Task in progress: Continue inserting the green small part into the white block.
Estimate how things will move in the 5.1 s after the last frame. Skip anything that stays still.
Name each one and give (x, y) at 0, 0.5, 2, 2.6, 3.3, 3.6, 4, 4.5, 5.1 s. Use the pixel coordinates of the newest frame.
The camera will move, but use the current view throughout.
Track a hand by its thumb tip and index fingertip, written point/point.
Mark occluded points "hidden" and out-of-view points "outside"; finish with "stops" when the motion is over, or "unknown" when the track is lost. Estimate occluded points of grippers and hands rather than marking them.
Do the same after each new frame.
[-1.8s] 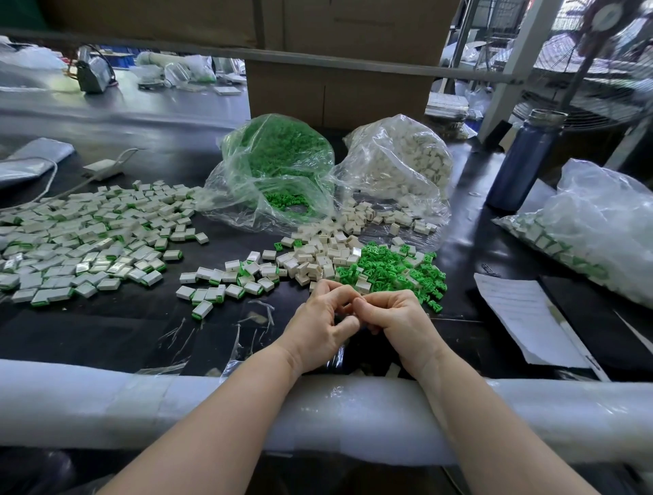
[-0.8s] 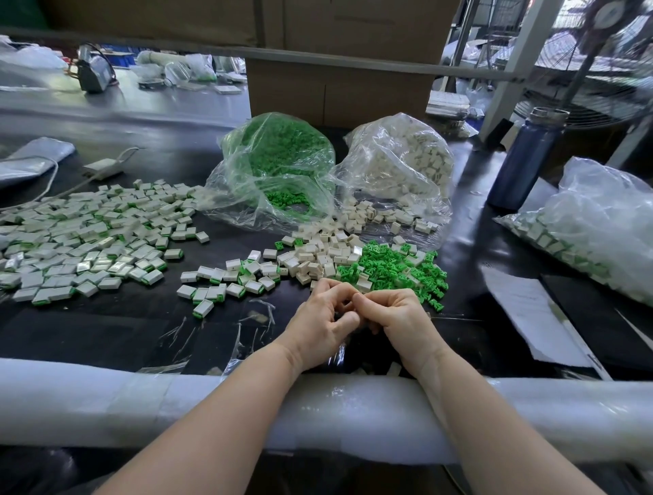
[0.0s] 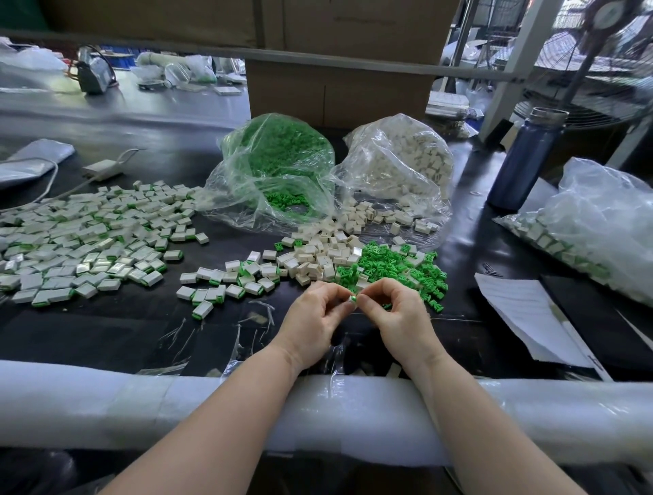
white block with green insert: (352, 299) (305, 281) (280, 289) stops
white block: hidden (317, 288) (331, 303) (345, 301) (339, 297) (344, 299) (344, 301) (348, 306) (350, 310)
small green part: hidden hidden (363, 309) (362, 294) (354, 294) stops
left hand: (354, 300)/(355, 295) (295, 279)/(298, 267) (333, 294)/(329, 285) (348, 299)/(348, 294) (339, 292)/(348, 281) (343, 295)/(348, 291) (342, 297)/(349, 294) (346, 300)/(360, 299) (348, 303)/(361, 304)
right hand: (355, 295)/(358, 297) (377, 285)/(381, 294) (361, 303)/(364, 301) (363, 296)/(363, 291) (353, 299)/(355, 291) (352, 302)/(356, 299) (352, 305)/(355, 303) (352, 306)/(355, 295) (349, 310)/(355, 303)

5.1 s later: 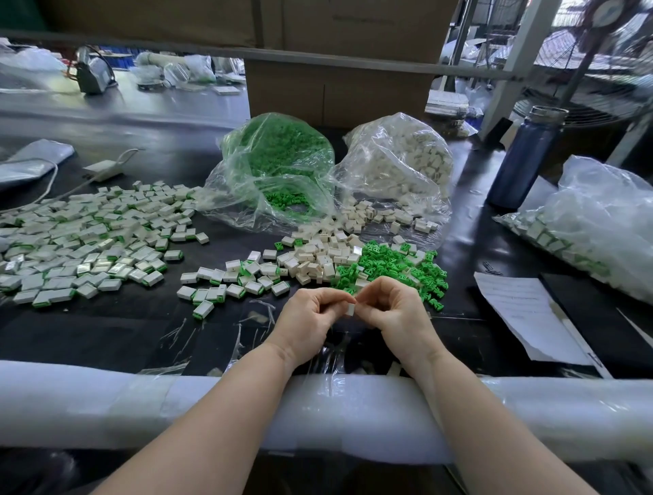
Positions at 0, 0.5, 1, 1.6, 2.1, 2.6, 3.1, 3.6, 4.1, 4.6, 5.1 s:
right hand: (350, 309)/(355, 302) (355, 296)/(355, 299) (350, 309)/(355, 318) (356, 292)/(357, 288) (356, 295)/(356, 302) (354, 300)/(357, 309) (351, 304)/(356, 313) (348, 300)/(354, 304) (347, 293)/(335, 306) stops

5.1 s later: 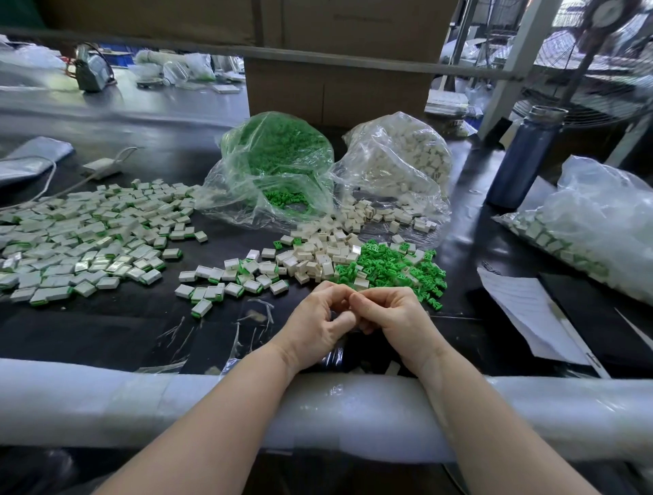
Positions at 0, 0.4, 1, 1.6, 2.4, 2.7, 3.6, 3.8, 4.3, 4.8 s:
white block: hidden (347, 299) (307, 283) (290, 289) (268, 296) stops
small green part: hidden (350, 296) hidden hidden (275, 300) stops
white block: hidden hidden (346, 294) (346, 294) (348, 296) (347, 297) (344, 307) (343, 310) (334, 299) (338, 296)
left hand: (354, 312)/(366, 309) (355, 300)/(357, 294) (306, 279)/(312, 260) (292, 290)/(279, 281) (350, 305)/(355, 276) (343, 298)/(346, 285) (344, 301)/(347, 291) (348, 304)/(344, 294) (338, 297)/(341, 288) (343, 298)/(350, 289)
right hand: (345, 297)/(339, 305) (350, 298)/(353, 295) (388, 284)/(387, 283) (395, 301)/(384, 291) (384, 301)/(374, 296) (380, 298)/(373, 296) (339, 313)/(355, 313) (352, 299)/(366, 301) (355, 298)/(357, 298) (360, 291)/(349, 287)

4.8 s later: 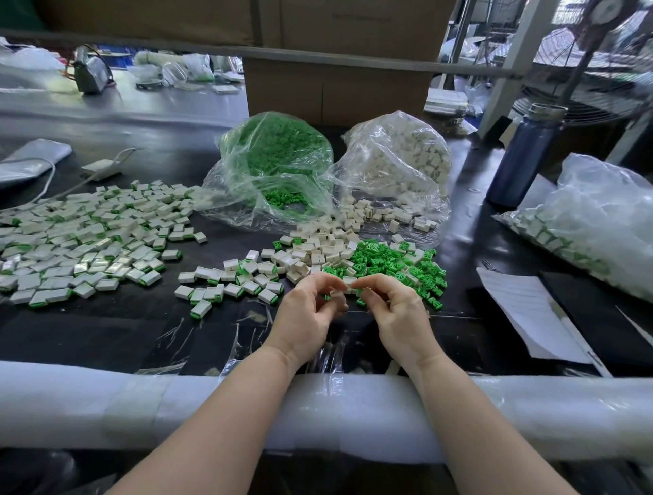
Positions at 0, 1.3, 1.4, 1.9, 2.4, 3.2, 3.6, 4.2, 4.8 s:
white block: (338, 296) (346, 303) (347, 306) (349, 320) (347, 302) (346, 303) (348, 302) (349, 311) (344, 304)
small green part: (359, 299) (353, 298) (353, 301) (353, 300) (353, 300) (348, 296) (354, 299) (350, 300) (346, 301)
left hand: (342, 298)/(349, 289) (345, 301)/(353, 298) (344, 301)/(352, 301) (348, 313)/(359, 312) (349, 296)/(352, 296) (353, 307)/(351, 294) (348, 297)/(354, 302) (350, 305)/(353, 308) (350, 306)/(356, 304)
right hand: (360, 290)/(349, 287) (350, 305)/(354, 297) (350, 308)/(355, 299) (350, 319)/(366, 307) (353, 293)/(352, 298) (354, 301)/(356, 296) (353, 296)/(356, 303) (349, 305)/(352, 314) (346, 299)/(351, 306)

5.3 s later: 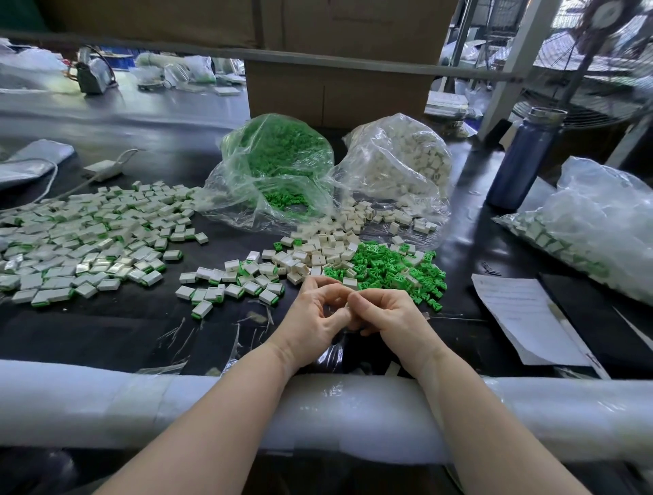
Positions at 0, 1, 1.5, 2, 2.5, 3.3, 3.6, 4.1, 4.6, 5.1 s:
white block: hidden hidden hidden (349, 303) (305, 280) hidden hidden hidden hidden hidden
left hand: (353, 306)/(361, 301) (356, 316)/(365, 312) (356, 307)/(361, 304) (356, 302)/(353, 303) (294, 283)/(302, 271) (290, 296)/(293, 253) (309, 288)/(305, 246) (326, 297)/(337, 291) (311, 288)/(313, 278) (301, 293)/(304, 283)
right hand: (345, 294)/(334, 305) (347, 304)/(341, 312) (345, 294)/(338, 308) (351, 298)/(354, 301) (376, 283)/(380, 290) (377, 285)/(381, 294) (376, 286)/(380, 295) (372, 288)/(377, 297) (373, 289)/(378, 297) (355, 302)/(351, 291)

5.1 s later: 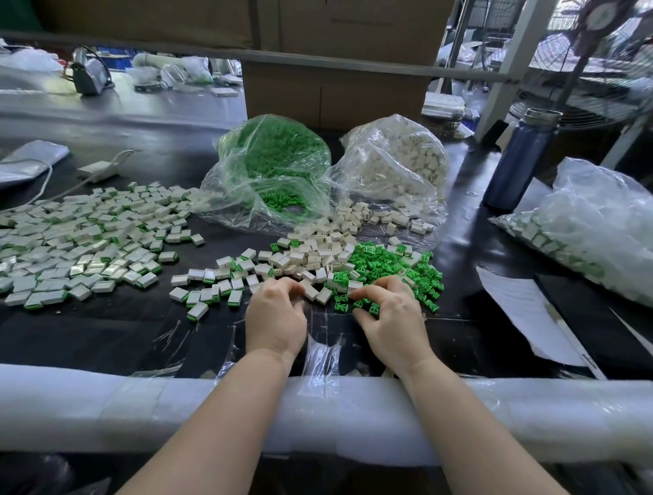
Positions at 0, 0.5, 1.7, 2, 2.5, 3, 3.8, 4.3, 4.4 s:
white block: hidden (337, 302) (343, 305) (344, 305) (340, 309) stops
small green part: hidden hidden (358, 295) (355, 297) (346, 303) (345, 308) (346, 304) stops
left hand: (298, 294)/(300, 284) (311, 288)/(319, 281) (344, 314)/(342, 298) (338, 303)/(343, 300) (341, 306)/(341, 302) (340, 306)/(350, 304) (346, 313)/(352, 306) (341, 300)/(345, 304) (341, 303)/(346, 309)
right hand: (351, 303)/(348, 292) (342, 305)/(339, 288) (362, 288)/(360, 292) (353, 300)/(353, 293) (344, 306)/(343, 302) (344, 308)/(348, 301) (344, 310)/(347, 305) (347, 301)/(347, 308) (345, 301)/(347, 310)

